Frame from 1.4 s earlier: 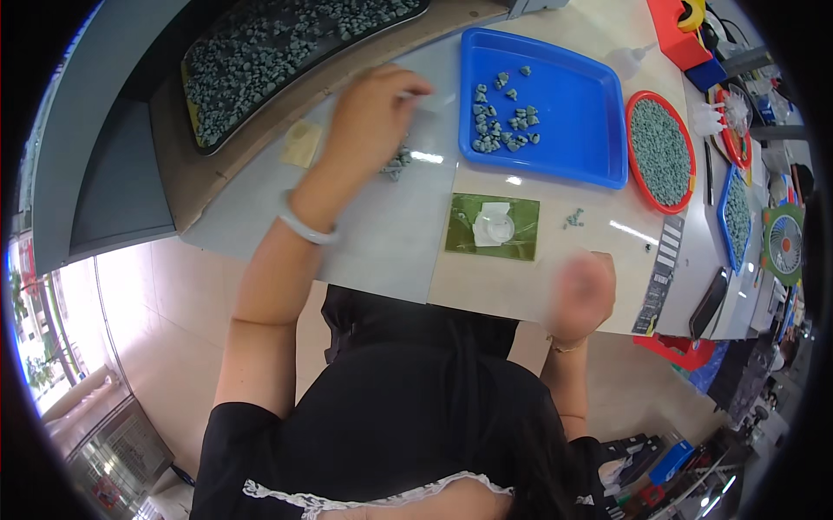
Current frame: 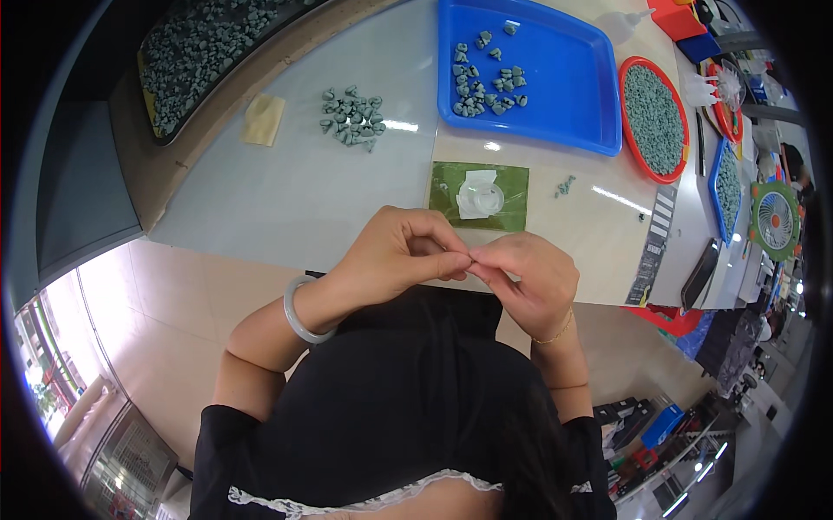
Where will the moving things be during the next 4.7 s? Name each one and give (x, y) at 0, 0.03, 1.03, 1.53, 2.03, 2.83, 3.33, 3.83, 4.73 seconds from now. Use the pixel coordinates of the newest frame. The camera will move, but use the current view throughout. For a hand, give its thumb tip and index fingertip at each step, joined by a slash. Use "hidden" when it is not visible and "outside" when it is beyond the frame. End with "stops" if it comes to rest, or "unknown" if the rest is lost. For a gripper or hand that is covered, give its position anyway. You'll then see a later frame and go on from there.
small gray-green molded piece: hidden hidden (441, 239) (442, 240) (449, 242) (468, 94) hidden hidden hidden
small gray-green molded piece: hidden hidden hidden hidden hidden hidden hidden (430, 228) (446, 247)
left hand: (462, 260)/(460, 259) (462, 260)/(459, 260) (441, 250)/(447, 229) (438, 252)/(441, 229) (444, 255)/(444, 232) (452, 109)/(456, 85) (360, 96)/(370, 87) (412, 223)/(421, 206) (451, 268)/(453, 265)
right hand: (474, 261)/(483, 253) (473, 262)/(481, 254) (501, 216)/(504, 208) (488, 230)/(496, 222) (458, 250)/(462, 244) (525, 256)/(545, 243) (604, 202)/(603, 194) (587, 185)/(585, 177) (463, 269)/(469, 262)

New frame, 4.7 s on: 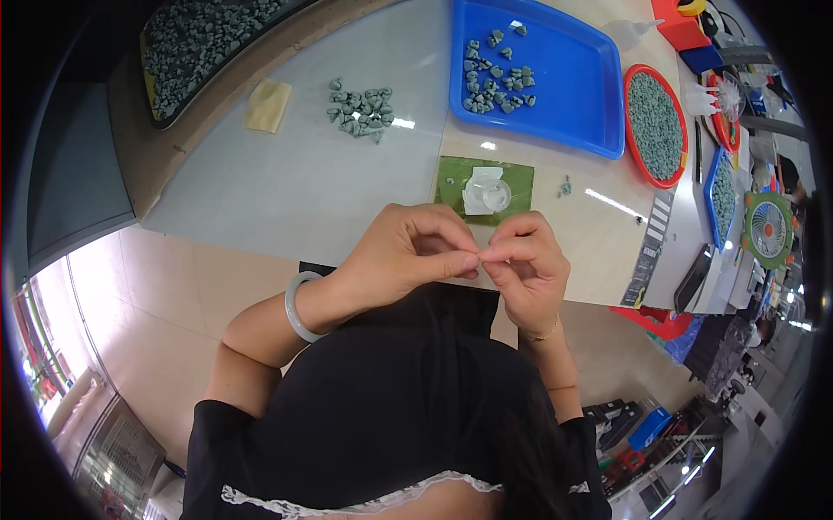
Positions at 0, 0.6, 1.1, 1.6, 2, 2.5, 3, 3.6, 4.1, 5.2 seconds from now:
small gray-green molded piece: (467, 238) (475, 250) (466, 234) (466, 236) (473, 242) (476, 251) (491, 255) (501, 262) (522, 112) hidden
tiny gray-green insert: (479, 256) (492, 231) (501, 212) (500, 235) hidden hidden hidden hidden hidden hidden
left hand: (470, 260)/(472, 257) (473, 253)/(478, 247) (459, 239)/(465, 224) (462, 245)/(469, 223) (466, 248)/(467, 230) (468, 254)/(466, 239) (484, 265)/(480, 243) (489, 276)/(489, 255) (513, 127)/(512, 109) (410, 165)/(420, 150)
right hand: (481, 262)/(487, 255) (500, 239)/(512, 232) (512, 211)/(517, 203) (498, 237)/(509, 229) (475, 250)/(487, 242) (482, 256)/(486, 250) (488, 258)/(497, 258) (496, 260)/(504, 267) (566, 251)/(584, 236) (589, 181)/(592, 179)

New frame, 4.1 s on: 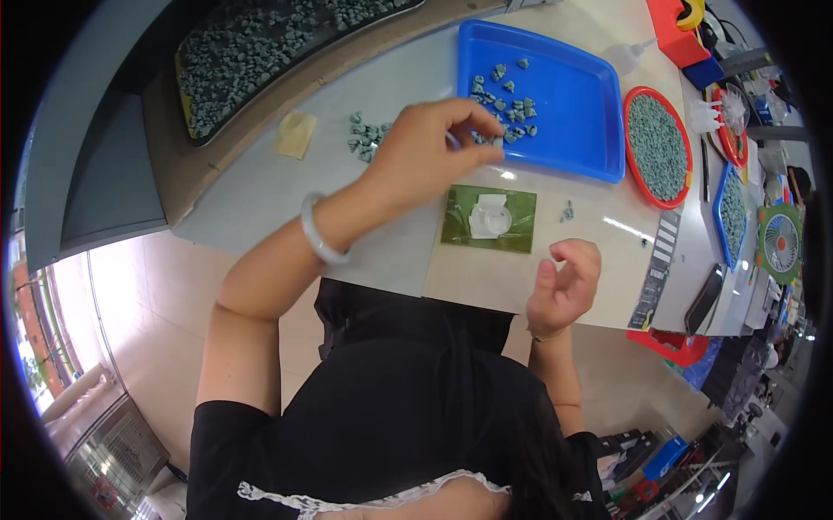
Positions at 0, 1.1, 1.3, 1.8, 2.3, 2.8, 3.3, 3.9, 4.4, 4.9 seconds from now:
small gray-green molded piece: hidden (412, 182) (452, 237) (452, 241) (452, 245) (451, 248) (449, 245) (447, 245) (458, 253) (459, 268)
tiny gray-green insert: hidden hidden hidden hidden (481, 254) (493, 223) (493, 224) (491, 226) hidden hidden
left hand: (491, 156)/(491, 140) (405, 190)/(412, 178) (440, 236)/(448, 226) (469, 254)/(475, 256) (466, 257)/(470, 255) (450, 257)/(448, 244) (444, 245)/(452, 237) (441, 255)/(444, 237) (453, 266)/(453, 242) (454, 280)/(458, 259)
right hand: (544, 261)/(559, 247) (576, 201)/(580, 198) (564, 205)/(568, 200) (479, 262)/(485, 255) (488, 253)/(494, 248) (502, 226)/(505, 220) (502, 227)/(504, 221) (502, 229)/(504, 223) (464, 260)/(469, 256) (467, 275)/(467, 272)

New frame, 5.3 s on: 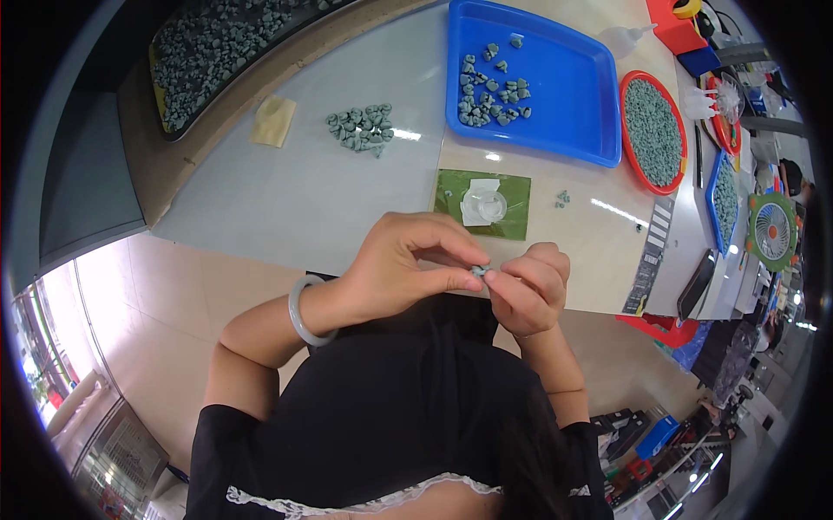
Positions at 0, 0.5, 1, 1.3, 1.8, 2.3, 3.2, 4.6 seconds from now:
small gray-green molded piece: hidden hidden hidden (459, 227) hidden hidden (447, 230) (486, 237)
tiny gray-green insert: hidden hidden hidden hidden (467, 255) (472, 256) (492, 220) hidden
left hand: (474, 277)/(479, 254) (415, 85)/(415, 75) (415, 105)/(413, 104) (451, 223)/(457, 213) (458, 255)/(463, 253) (458, 262)/(464, 255) (444, 243)/(446, 220) (475, 254)/(484, 229)
right hand: (482, 275)/(492, 273) (577, 242)/(588, 235) (594, 206)/(593, 197) (578, 211)/(581, 206) (476, 258)/(482, 254) (479, 254)/(488, 249) (500, 222)/(505, 217) (534, 265)/(549, 259)

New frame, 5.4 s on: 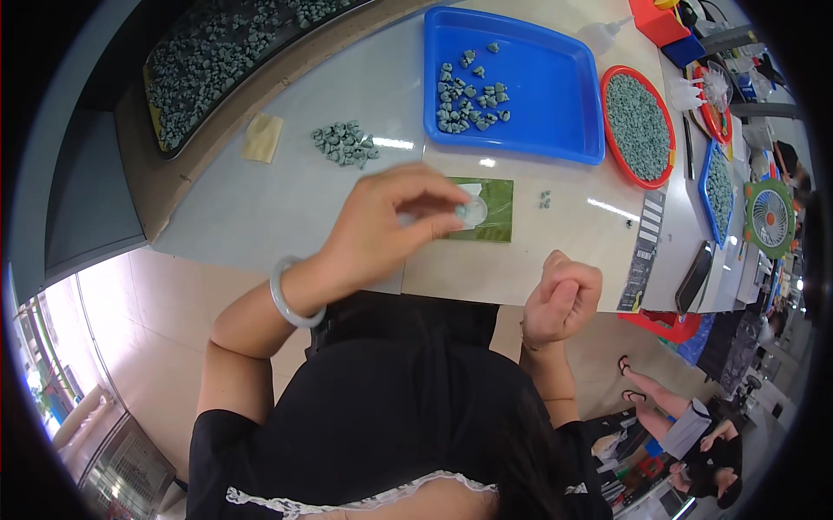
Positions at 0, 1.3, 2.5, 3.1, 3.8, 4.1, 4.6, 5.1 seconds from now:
tiny gray-green insert: hidden hidden (447, 268) hidden hidden hidden hidden (472, 222)
left hand: (455, 223)/(465, 200) (378, 156)/(383, 145) (441, 260)/(441, 265) (437, 248)/(438, 255) (429, 289)/(434, 294) (380, 307)/(390, 309) (405, 305)/(409, 309) (402, 253)/(411, 252)
right hand: (561, 279)/(549, 273) (564, 197)/(567, 191) (446, 273)/(459, 262) (443, 260)/(452, 253) (440, 295)/(445, 292) (397, 309)/(396, 308) (412, 309)/(419, 306) (484, 224)/(485, 219)

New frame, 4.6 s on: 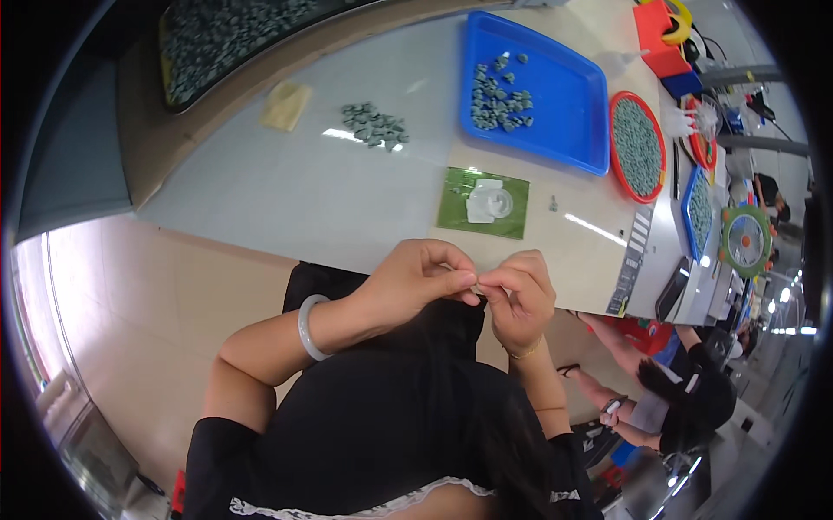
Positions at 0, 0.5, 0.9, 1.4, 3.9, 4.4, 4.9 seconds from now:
tiny gray-green insert: hidden (526, 205) (519, 203) (517, 226) hidden hidden hidden
left hand: (471, 276)/(471, 282) (471, 225)/(475, 226) (466, 220)/(471, 217) (478, 231)/(476, 213) unknown
right hand: (474, 281)/(485, 277) (535, 209)/(540, 203) (528, 203)/(532, 199) (516, 225)/(525, 218) (606, 239)/(612, 236) (606, 242)/(609, 239) (611, 221)/(616, 211)

